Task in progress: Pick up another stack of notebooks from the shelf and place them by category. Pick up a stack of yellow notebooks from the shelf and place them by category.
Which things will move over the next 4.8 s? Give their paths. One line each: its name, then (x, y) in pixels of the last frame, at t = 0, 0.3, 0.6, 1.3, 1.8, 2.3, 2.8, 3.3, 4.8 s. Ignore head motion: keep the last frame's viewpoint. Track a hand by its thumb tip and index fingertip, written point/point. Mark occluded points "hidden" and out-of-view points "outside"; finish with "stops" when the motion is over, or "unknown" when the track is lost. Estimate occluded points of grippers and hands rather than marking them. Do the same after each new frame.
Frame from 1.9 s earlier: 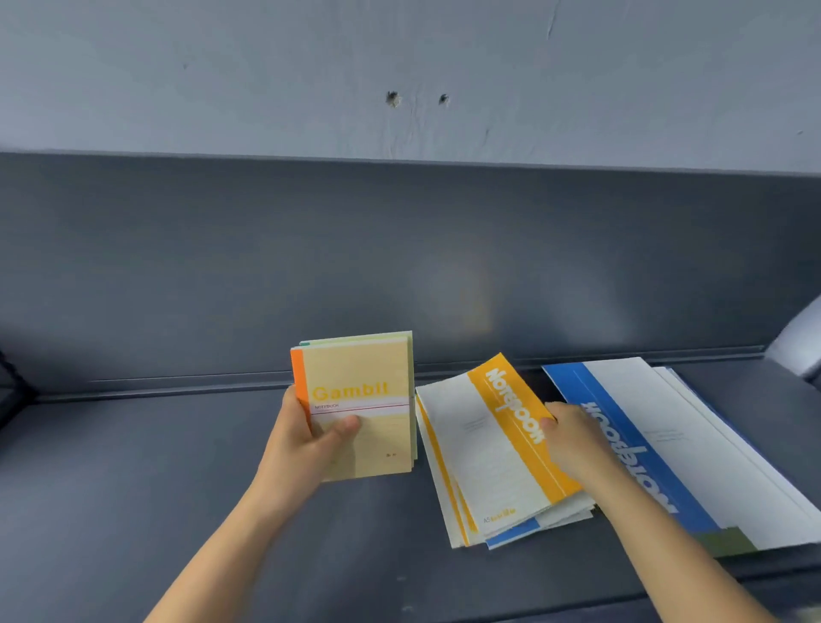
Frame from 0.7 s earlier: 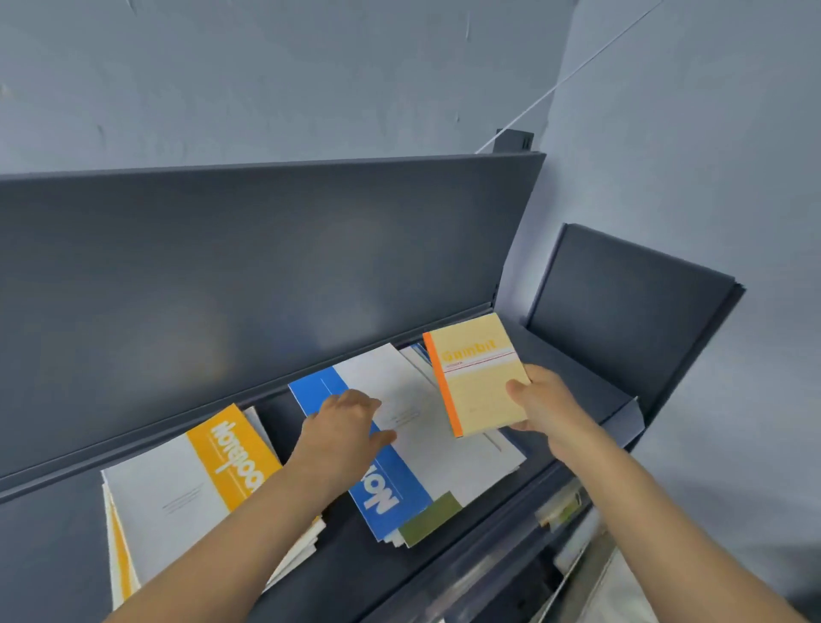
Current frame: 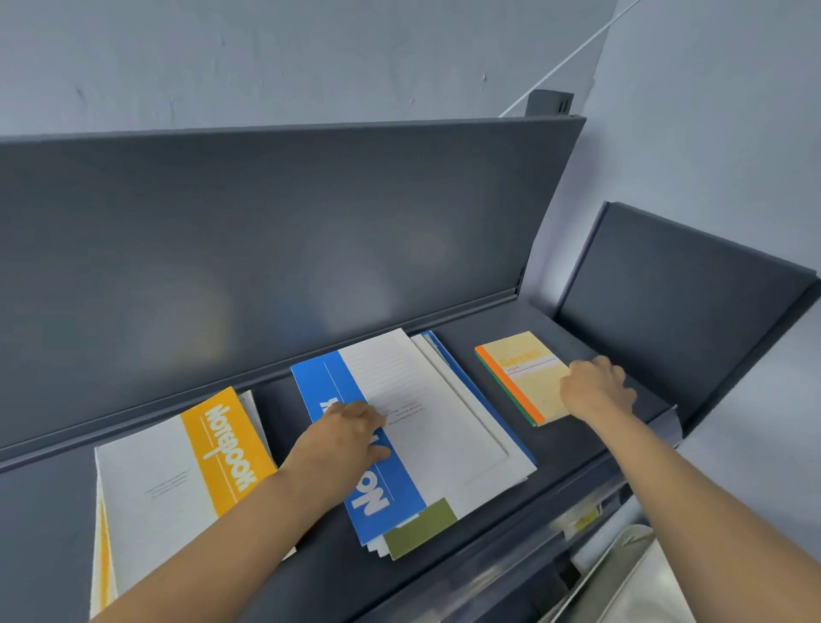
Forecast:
small yellow Gambit notebook stack: (527, 376) (541, 370) (527, 354) stops
left hand: (392, 435)/(389, 405) (356, 457)/(356, 425) outside unknown
right hand: (576, 380)/(572, 373) (488, 375)/(489, 350) (192, 484)/(192, 432) unknown

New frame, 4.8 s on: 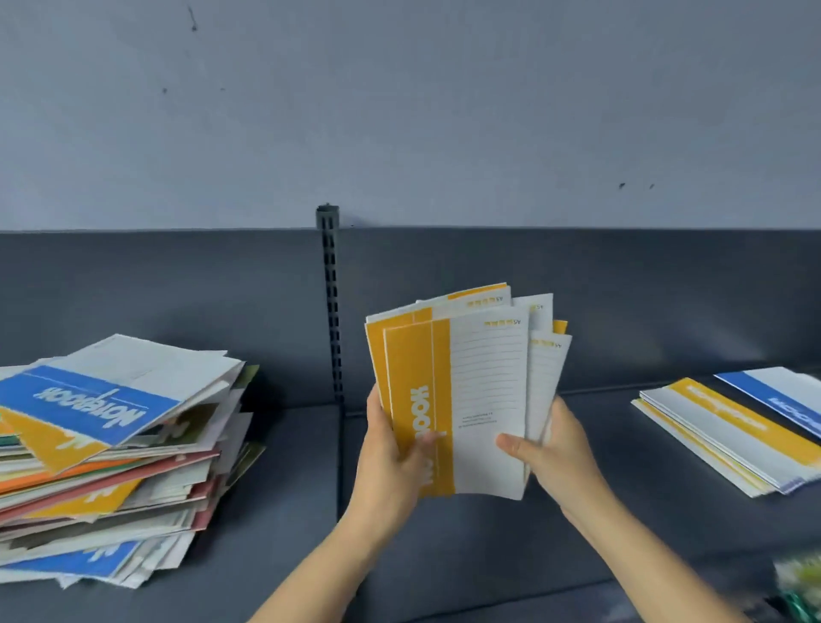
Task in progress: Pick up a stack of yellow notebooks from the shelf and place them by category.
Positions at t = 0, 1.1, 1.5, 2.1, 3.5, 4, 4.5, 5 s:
thick yellow-and-white notebook stack: (459, 401) (551, 419) (557, 418) (554, 424) (572, 427) (578, 427) (581, 433) (580, 434)
left hand: (431, 424)/(409, 376) (549, 437)/(501, 373) (527, 394)/(512, 380) (553, 437)/(513, 397) (497, 410)/(518, 407) (520, 426)/(521, 412) (521, 423)/(528, 424) (515, 421)/(523, 422)
right hand: (495, 437)/(510, 395) (570, 427)/(590, 381) (584, 430)/(597, 405) (587, 439)/(597, 432) (597, 441)/(595, 416) (615, 440)/(612, 420) (599, 444)/(600, 419) (591, 447)/(591, 420)

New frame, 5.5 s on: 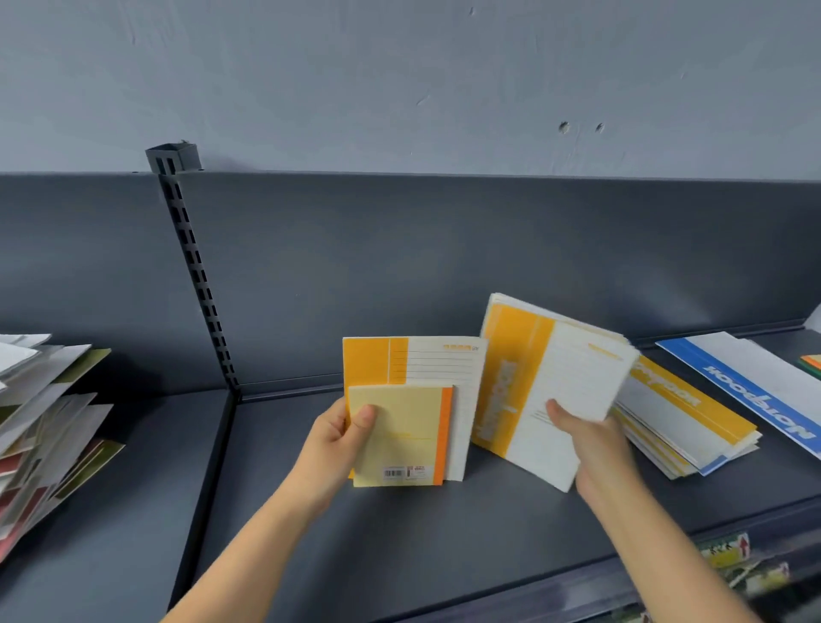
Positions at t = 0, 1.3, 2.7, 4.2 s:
thick yellow-and-white notebook stack: (539, 392) (454, 399) (618, 402) (610, 396)
small yellow notebook with orange spine: (400, 435) (432, 445) (743, 391) outside
left hand: (373, 403)/(389, 402) (431, 453)/(419, 401) (625, 387)/(619, 404) outside/(806, 385)
right hand: (541, 405)/(548, 389) (455, 466)/(477, 421) (727, 401)/(715, 406) outside

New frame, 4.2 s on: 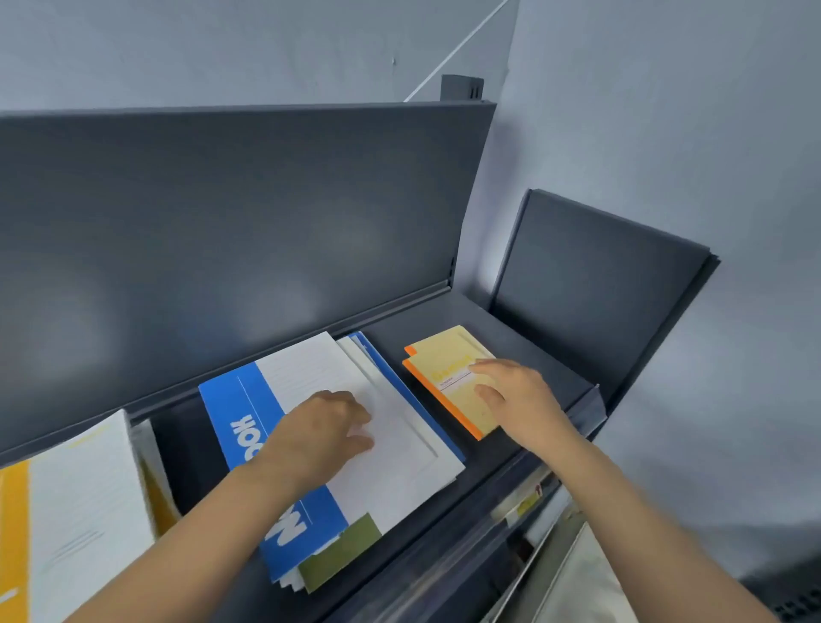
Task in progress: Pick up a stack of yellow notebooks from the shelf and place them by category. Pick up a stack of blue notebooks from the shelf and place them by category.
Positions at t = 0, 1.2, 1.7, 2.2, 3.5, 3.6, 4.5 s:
small yellow notebook with orange spine: (459, 383) (452, 345) stops
left hand: (376, 427)/(374, 402) (123, 564)/(155, 515) unknown
right hand: (477, 382)/(469, 361) (221, 463)/(222, 424) unknown

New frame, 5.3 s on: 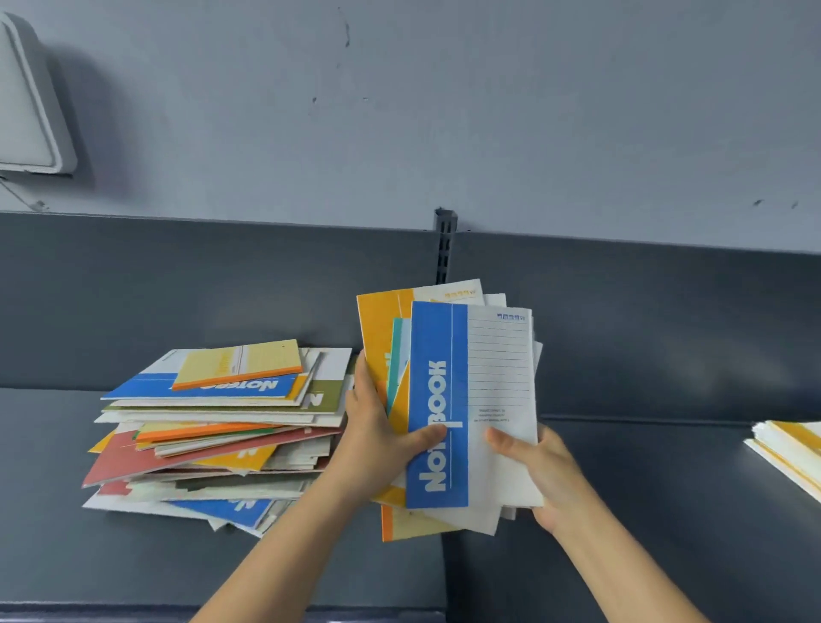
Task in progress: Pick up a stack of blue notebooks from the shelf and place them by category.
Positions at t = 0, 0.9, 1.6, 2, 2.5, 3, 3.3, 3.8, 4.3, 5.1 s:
blue-and-white notebook stack: (462, 405) (673, 448) (688, 454) (677, 454) (730, 458) (751, 458) (770, 427) (670, 425) (680, 429) (667, 422)
small light-blue Gambit notebook stack: (399, 360) hidden hidden hidden (659, 468) (674, 470) (660, 469) (663, 472) (655, 471) (654, 468)
left hand: (442, 421)/(386, 348) (670, 482)/(630, 418) (683, 483)/(640, 415) (667, 478)/(643, 432) (685, 471)/(651, 430) (681, 465)/(653, 432) (663, 462)/(636, 432) (663, 465)/(627, 422) (660, 473)/(628, 428) (654, 469)/(623, 418)
right hand: (479, 438)/(480, 414) (702, 471)/(712, 429) (710, 460)/(720, 421) (714, 456)/(745, 453) (774, 491)/(773, 478) (792, 502)/(782, 478) (803, 468)/(798, 444) (740, 434)/(719, 420) (734, 443)/(742, 435) (733, 420)/(711, 409)

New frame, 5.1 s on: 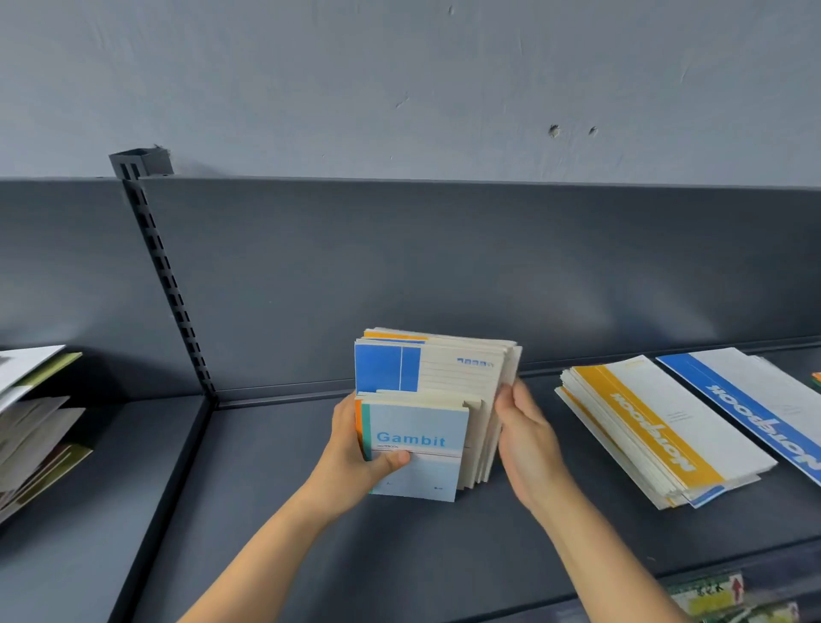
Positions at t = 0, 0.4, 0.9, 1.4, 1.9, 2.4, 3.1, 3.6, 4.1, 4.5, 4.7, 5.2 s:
blue-and-white notebook stack: (436, 392) (434, 391) (448, 394) (464, 395) (462, 395) (530, 418) (447, 399) (446, 389) (477, 398) (548, 407) (587, 386) (706, 395)
small light-blue Gambit notebook stack: (413, 447) (415, 447) (417, 447) (419, 445) (420, 447) (421, 442) (423, 450) (428, 444) (433, 444) (442, 440) (480, 421) (590, 396)
left hand: (412, 448)/(388, 393) (410, 452)/(393, 402) (417, 456)/(405, 412) (418, 457)/(404, 409) (422, 460)/(409, 413) (421, 454)/(412, 411) (424, 464)/(408, 402) (429, 457)/(405, 390) (430, 460)/(420, 414) (445, 456)/(429, 413) (492, 432)/(471, 394) (602, 391)/(587, 376)
right hand: (493, 383)/(471, 374) (471, 385)/(460, 366) (483, 400)/(511, 389) (517, 394)/(520, 381) (498, 398)/(506, 379) (568, 435)/(570, 411) (515, 388)/(467, 383) (468, 410)/(466, 396) (481, 435)/(498, 413) (569, 429)/(576, 417) (629, 405)/(638, 391) (743, 378)/(722, 377)

